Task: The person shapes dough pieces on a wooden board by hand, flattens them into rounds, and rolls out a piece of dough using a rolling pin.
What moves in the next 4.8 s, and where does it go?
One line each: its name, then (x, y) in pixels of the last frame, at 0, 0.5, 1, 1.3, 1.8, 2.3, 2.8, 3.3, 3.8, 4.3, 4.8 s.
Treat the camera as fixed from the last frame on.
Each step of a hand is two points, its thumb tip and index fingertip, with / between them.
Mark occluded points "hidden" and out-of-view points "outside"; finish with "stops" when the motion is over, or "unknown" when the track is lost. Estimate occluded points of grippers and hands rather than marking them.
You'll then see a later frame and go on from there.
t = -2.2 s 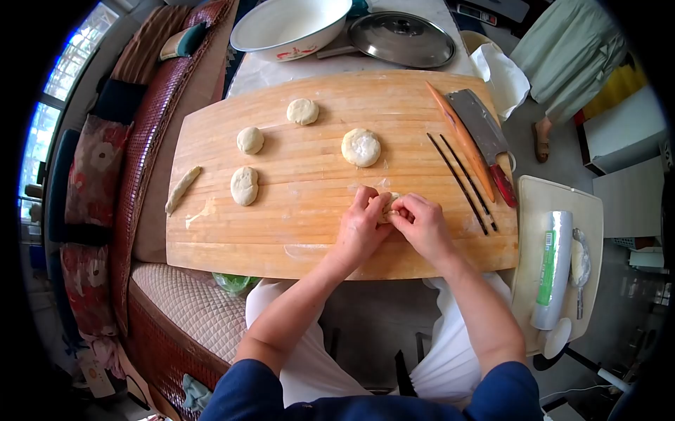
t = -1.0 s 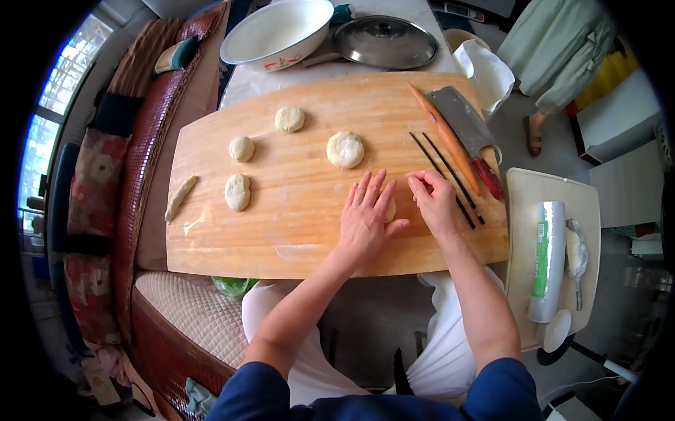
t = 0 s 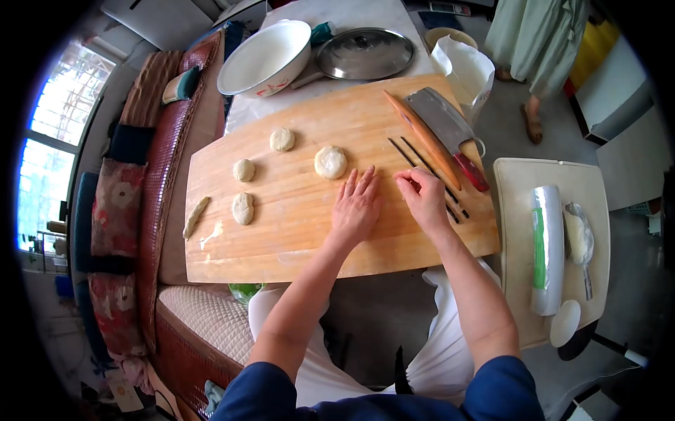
coiled dough round: (366, 210) (363, 210) (361, 210) (375, 223) (301, 213) (314, 215) (313, 214) (313, 211) hidden hidden hidden
left hand: (379, 198)/(375, 175) (379, 196)/(376, 172) (354, 206)/(344, 190) (375, 228)/(364, 200) (298, 222)/(287, 210) (323, 226)/(321, 198) (327, 223)/(314, 196) (322, 213)/(310, 195) (321, 202)/(308, 184) (342, 215)/(333, 195) (357, 151)/(353, 140)

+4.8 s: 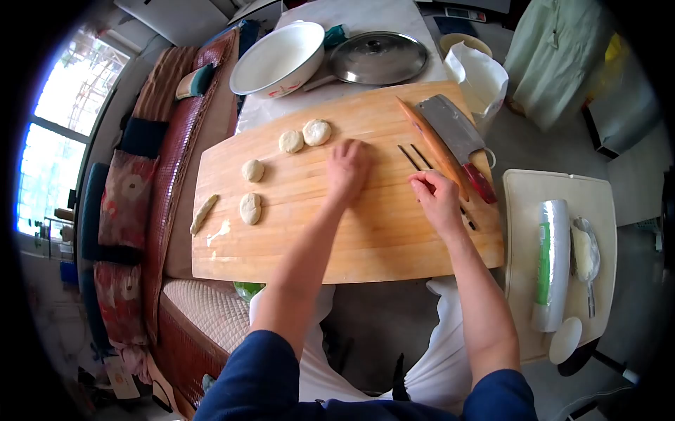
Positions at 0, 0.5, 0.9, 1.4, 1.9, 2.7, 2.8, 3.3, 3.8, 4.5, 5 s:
long dough piece: (204, 213) (204, 213) (204, 213) (204, 213) (204, 213) (207, 207) (210, 210) (218, 222) (273, 245) (325, 226) (329, 226)
left hand: (367, 157)/(363, 146) (307, 212)/(300, 198) (332, 255)/(329, 237) (315, 190)/(311, 175) (318, 185)/(311, 168) (205, 213)/(201, 207) (208, 216)/(204, 209) (222, 234)/(212, 220) (271, 259)/(267, 241) (310, 238)/(307, 220) (309, 238)/(306, 221)
right hand: (413, 182)/(411, 181) (403, 187)/(401, 185) (385, 191)/(383, 190) (382, 194)/(381, 193) (382, 197)/(381, 196) (380, 202)/(378, 201) (381, 202)/(379, 201) (381, 200)/(379, 201) (366, 212)/(366, 209) (348, 227)/(344, 211) (354, 231)/(349, 213)

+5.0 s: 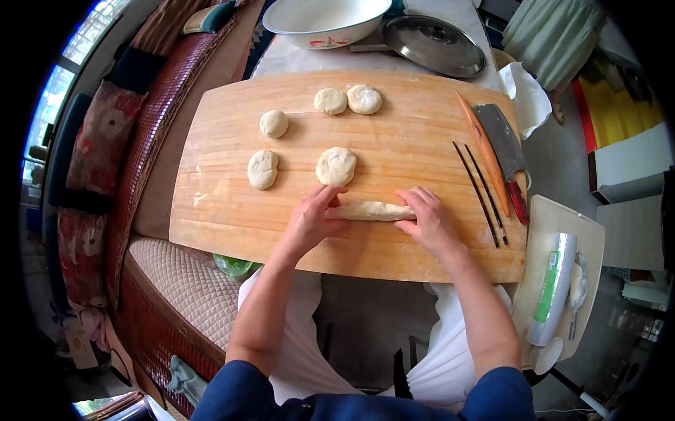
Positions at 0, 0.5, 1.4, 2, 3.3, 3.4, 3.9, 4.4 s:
long dough piece: (369, 212) (377, 206) (381, 216) (384, 210) (384, 211) (383, 211) (393, 208) (405, 207)
left hand: (344, 222)/(345, 200) (358, 221)/(345, 208) (352, 221)/(360, 207) (364, 220)/(359, 209) (339, 216)/(345, 203) (336, 213)/(348, 202) (356, 232)/(373, 225) (374, 236)/(383, 226)
right hand: (398, 223)/(400, 202) (393, 218)/(403, 209) (405, 224)/(404, 207) (397, 220)/(403, 209) (404, 218)/(406, 199) (402, 216)/(405, 200) (402, 208)/(411, 194) (381, 236)/(388, 232)

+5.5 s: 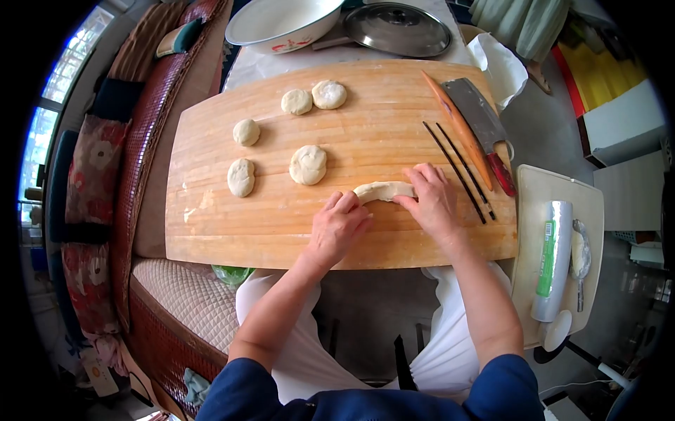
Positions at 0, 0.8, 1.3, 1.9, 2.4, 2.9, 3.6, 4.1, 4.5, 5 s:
long dough piece: (380, 192) (383, 198) (366, 196) (380, 192) (380, 197) (378, 197) (381, 198) (382, 200) (378, 199) (377, 195)
left hand: (368, 220)/(365, 216) (366, 206)/(371, 201) (351, 220)/(365, 207) (365, 218)/(369, 203) (379, 217)/(378, 179) (361, 216)/(374, 205) (369, 208)/(369, 195) (377, 207)/(370, 189) (364, 208)/(367, 187) (366, 204)/(367, 185)
right hand: (401, 198)/(406, 173) (393, 213)/(404, 200) (381, 204)/(382, 189) (402, 202)/(405, 187) (392, 222)/(399, 206) (393, 220)/(399, 205) (395, 222)/(402, 213) (385, 230)/(395, 201) (393, 222)/(387, 210) (385, 222)/(388, 223)

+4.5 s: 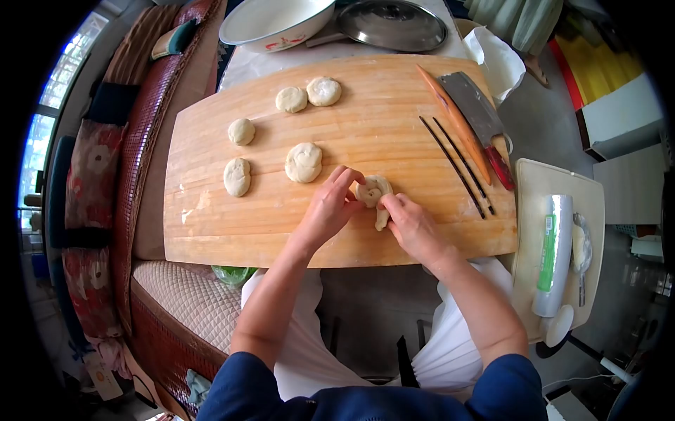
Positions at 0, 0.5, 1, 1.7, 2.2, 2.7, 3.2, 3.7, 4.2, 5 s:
left hand: (361, 205)/(363, 184) (363, 200)/(363, 182) (365, 202)/(369, 187) (366, 204)/(375, 187) (366, 204)/(375, 189) (371, 209)/(364, 184) (376, 189)/(368, 172) (402, 186)/(390, 160) (398, 185)/(393, 164) (393, 174)/(382, 149)
right hand: (390, 218)/(384, 207) (382, 219)/(385, 220) (373, 204)/(377, 200) (376, 188)/(385, 191) (384, 191)/(386, 189) (395, 193)/(401, 192) (393, 190)/(398, 189) (422, 174)/(423, 175) (430, 173)/(431, 174) (434, 172)/(432, 173)

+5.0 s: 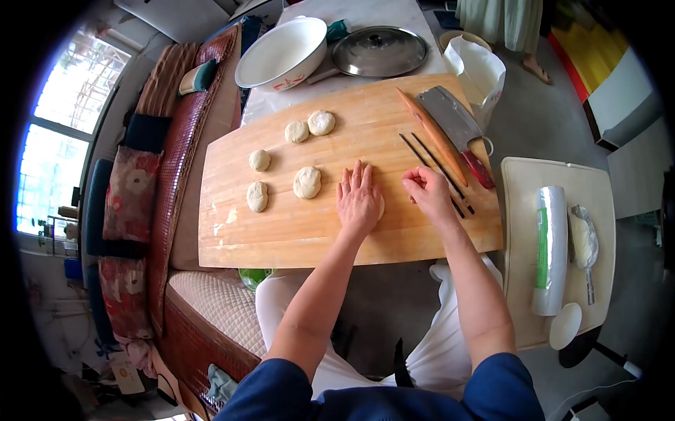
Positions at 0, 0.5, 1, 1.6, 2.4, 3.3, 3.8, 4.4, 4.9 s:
long dough piece: hidden (365, 203) (369, 179) (378, 170) (362, 195) hidden hidden hidden (357, 194)
left hand: (377, 186)/(367, 166) (356, 197)/(347, 182) (374, 191)/(367, 172) (392, 185)/(380, 153) (370, 208)/(365, 171) (372, 185)/(367, 171) (371, 173)/(360, 156) (376, 175)/(367, 155) (348, 190)/(335, 174)
right hand: (404, 180)/(404, 181) (408, 176)/(408, 177) (418, 174)/(417, 175) (413, 174)/(413, 174) (396, 188)/(390, 177) (395, 183)/(394, 173) (398, 182)/(396, 171) (399, 181)/(399, 170) (403, 181)/(402, 172)

